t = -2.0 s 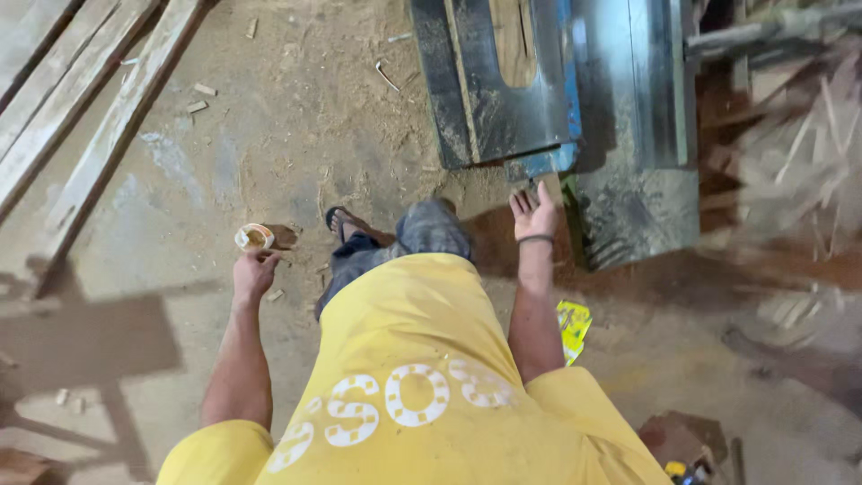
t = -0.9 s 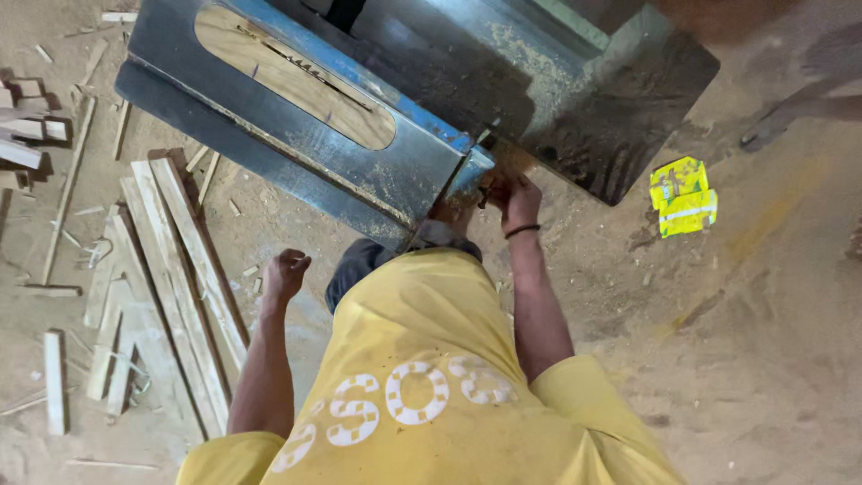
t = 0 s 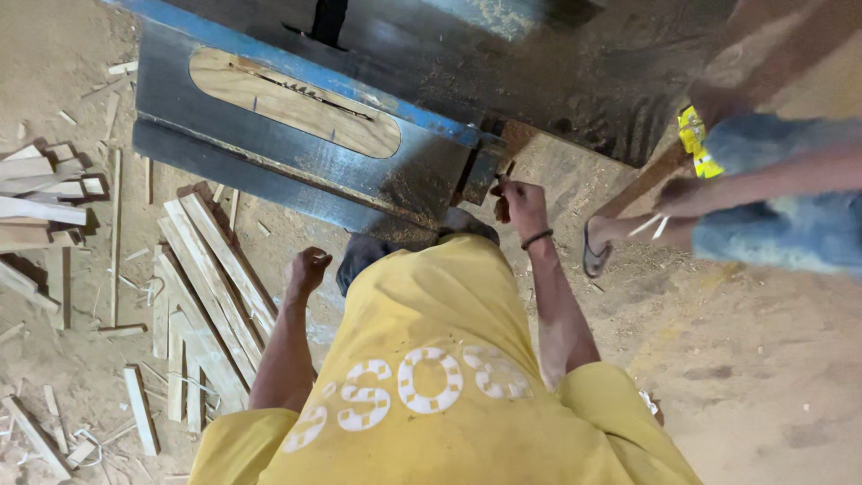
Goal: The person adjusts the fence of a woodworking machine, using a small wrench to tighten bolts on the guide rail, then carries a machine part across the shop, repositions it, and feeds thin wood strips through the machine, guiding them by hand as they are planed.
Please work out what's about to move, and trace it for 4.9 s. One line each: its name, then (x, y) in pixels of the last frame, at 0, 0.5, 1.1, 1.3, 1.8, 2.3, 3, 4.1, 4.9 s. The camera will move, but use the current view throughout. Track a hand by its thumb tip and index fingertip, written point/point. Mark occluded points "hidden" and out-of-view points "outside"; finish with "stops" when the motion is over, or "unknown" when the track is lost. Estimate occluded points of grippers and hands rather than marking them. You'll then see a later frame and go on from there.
blue metal saw fence: (303, 70) (303, 70) (262, 41) (289, 34) (223, 85) outside outside outside outside
left hand: (343, 243)/(333, 238) (348, 246)/(342, 244) (305, 303)/(303, 306) (297, 328)/(301, 333) (61, 267)/(76, 270) (4, 240)/(23, 247) outside outside outside
right hand: (503, 175)/(489, 189) (468, 163)/(484, 115) (343, 98)/(370, 77) (371, 101)/(400, 90) (305, 122)/(311, 78) outside outside outside outside

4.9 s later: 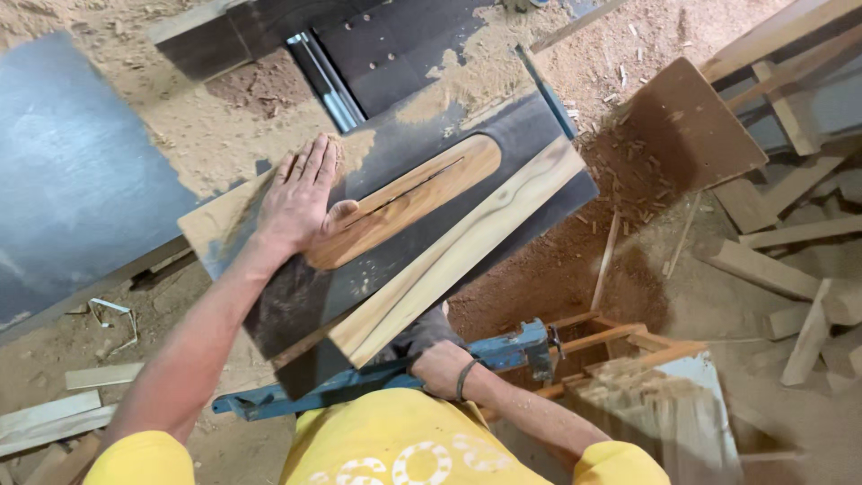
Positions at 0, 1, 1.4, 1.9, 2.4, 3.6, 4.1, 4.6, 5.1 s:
blue metal saw fence: (391, 375) (491, 315) (480, 315) (459, 376) (442, 311) (377, 190) (362, 199) (355, 193) (328, 165)
left hand: (359, 206)/(331, 141) (550, 261)/(538, 227) (473, 341)/(447, 314) (445, 408)/(441, 396) (431, 340)/(431, 329) (366, 209)/(358, 185) (358, 225)/(344, 197) (356, 202)/(336, 193) (328, 197)/(296, 168)
right hand: (429, 381)/(427, 378) (513, 322)/(507, 322) (507, 312)/(494, 308) (508, 365)/(497, 366) (532, 275)/(521, 269) (438, 161)/(429, 162) (421, 175)/(413, 173) (414, 156)/(413, 160) (466, 99)/(467, 63)

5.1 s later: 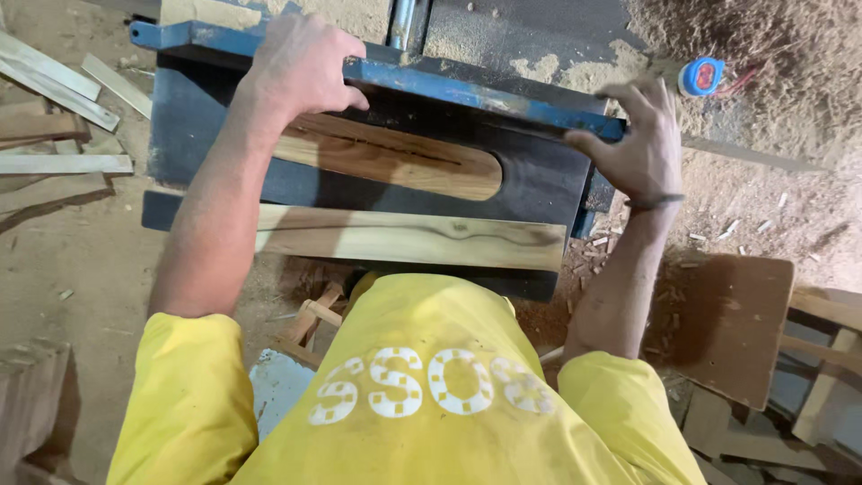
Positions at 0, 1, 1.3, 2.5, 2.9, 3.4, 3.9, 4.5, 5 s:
blue metal saw fence: (388, 77) (388, 107) (387, 110) (394, 128) (391, 124) (383, 110) (371, 85) stops
pale wooden board with dark grain: (397, 237) (397, 237) (397, 237) (397, 237) (397, 237) (397, 237) (397, 237) (346, 319) (358, 281)
left hand: (366, 105)/(361, 55) (355, 126)/(358, 90) (414, 139)/(426, 90) (515, 171)/(492, 154) (511, 172)/(490, 153) (515, 166)/(487, 154) (411, 277)/(390, 205) (407, 345)/(355, 315) (428, 334)/(407, 310)
right hand: (557, 131)/(589, 99) (567, 180)/(594, 150) (593, 217)/(630, 171) (596, 199)/(589, 185) (576, 196)/(570, 196) (585, 188)/(578, 199) (588, 218)/(599, 206) (409, 316)/(379, 265) (417, 263)/(403, 251)

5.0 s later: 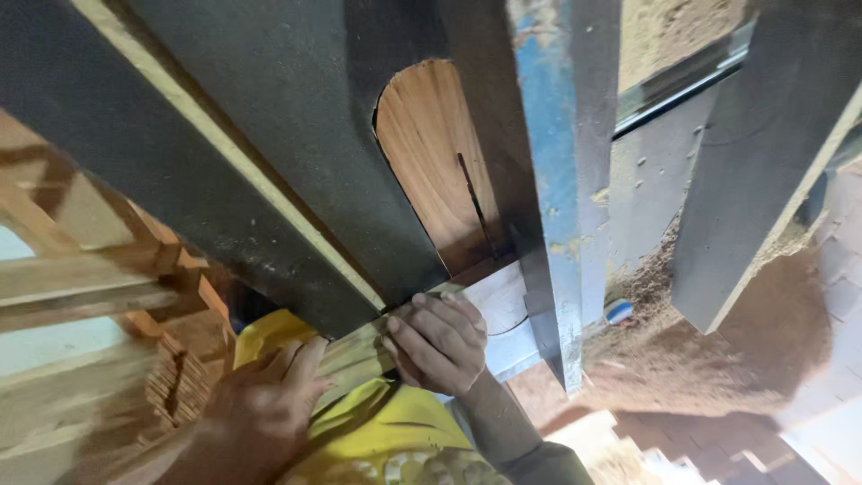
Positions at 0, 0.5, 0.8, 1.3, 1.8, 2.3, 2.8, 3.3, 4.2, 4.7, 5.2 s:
pale wooden board with dark grain: (343, 364) (347, 364) (345, 363) (345, 369) (344, 368) (345, 370) (353, 364) (351, 365) (356, 365) stops
left hand: (327, 388)/(319, 341) (323, 395)/(318, 352) (323, 388)/(321, 350) (321, 393)/(321, 345) (318, 393)/(321, 344) (324, 393)/(322, 350) (333, 387)/(323, 359) (311, 378)/(320, 354) (342, 373)/(329, 356) (345, 378)/(335, 355) (348, 374)/(330, 351)
right hand: (389, 330)/(393, 320) (570, 401)/(570, 394) (538, 357)/(525, 340) (529, 368)/(525, 348) (521, 371)/(524, 357) (532, 358)/(524, 350) (531, 360)/(526, 344) (534, 353)/(530, 346) (540, 359)/(530, 337) (534, 362)/(526, 343) (537, 359)/(532, 350)

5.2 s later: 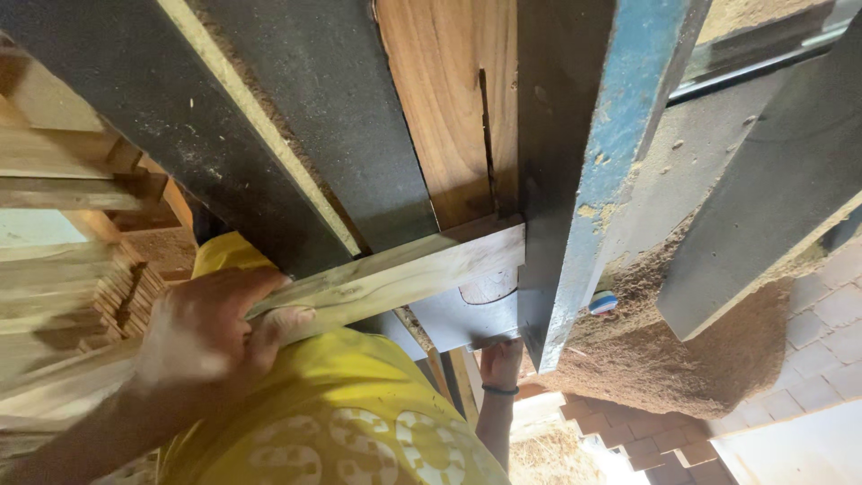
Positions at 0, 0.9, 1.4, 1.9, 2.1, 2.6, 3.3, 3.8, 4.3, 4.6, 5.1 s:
blue metal saw fence: (599, 135) (599, 135) (599, 135) (599, 135) (599, 135) (599, 135) (534, 157) (540, 169) (547, 183) (544, 178) (542, 177)
pale wooden board with dark grain: (312, 303) (314, 314) (303, 308) (315, 309) (318, 314) (357, 244) (316, 229) stops
left hand: (300, 312)/(287, 283) (315, 336)/(299, 305) (317, 333)/(300, 313) (317, 312)/(291, 293) (307, 295)/(279, 269) (358, 220)/(366, 211) (511, 275)/(547, 278) (509, 279)/(544, 281) (509, 271)/(552, 270) stops
right hand: (506, 332)/(502, 323) (396, 288)/(411, 290) (410, 284)/(422, 289) (399, 259)/(415, 270) (383, 248)/(410, 247) (374, 287)/(428, 260) (502, 260)/(467, 262) (500, 268)/(471, 254) (498, 293)/(509, 264) (504, 277)/(517, 258) (503, 272)/(517, 260)

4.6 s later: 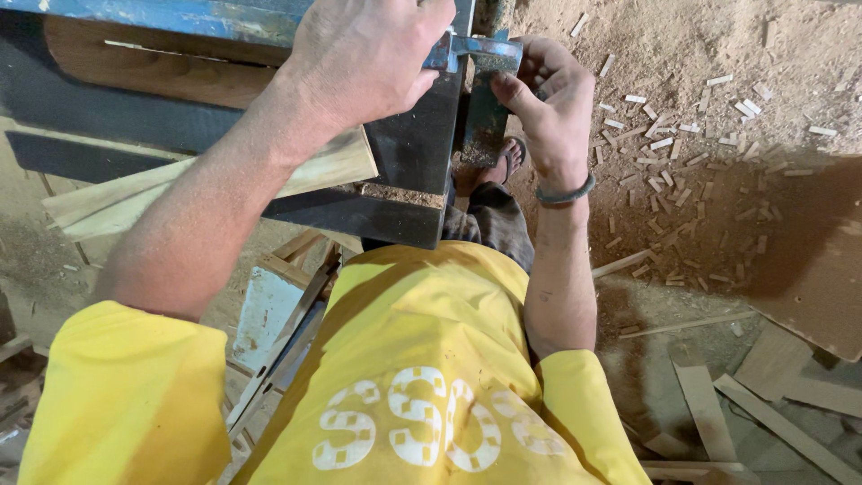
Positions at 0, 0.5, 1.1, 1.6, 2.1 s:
blue metal saw fence: (229, 20) (240, 21) (247, 25) (244, 28) (250, 36)
right hand: (494, 78)/(508, 46) (498, 77)/(509, 47) (495, 82)/(508, 48) (520, 84)/(521, 62) (532, 73)/(525, 86)

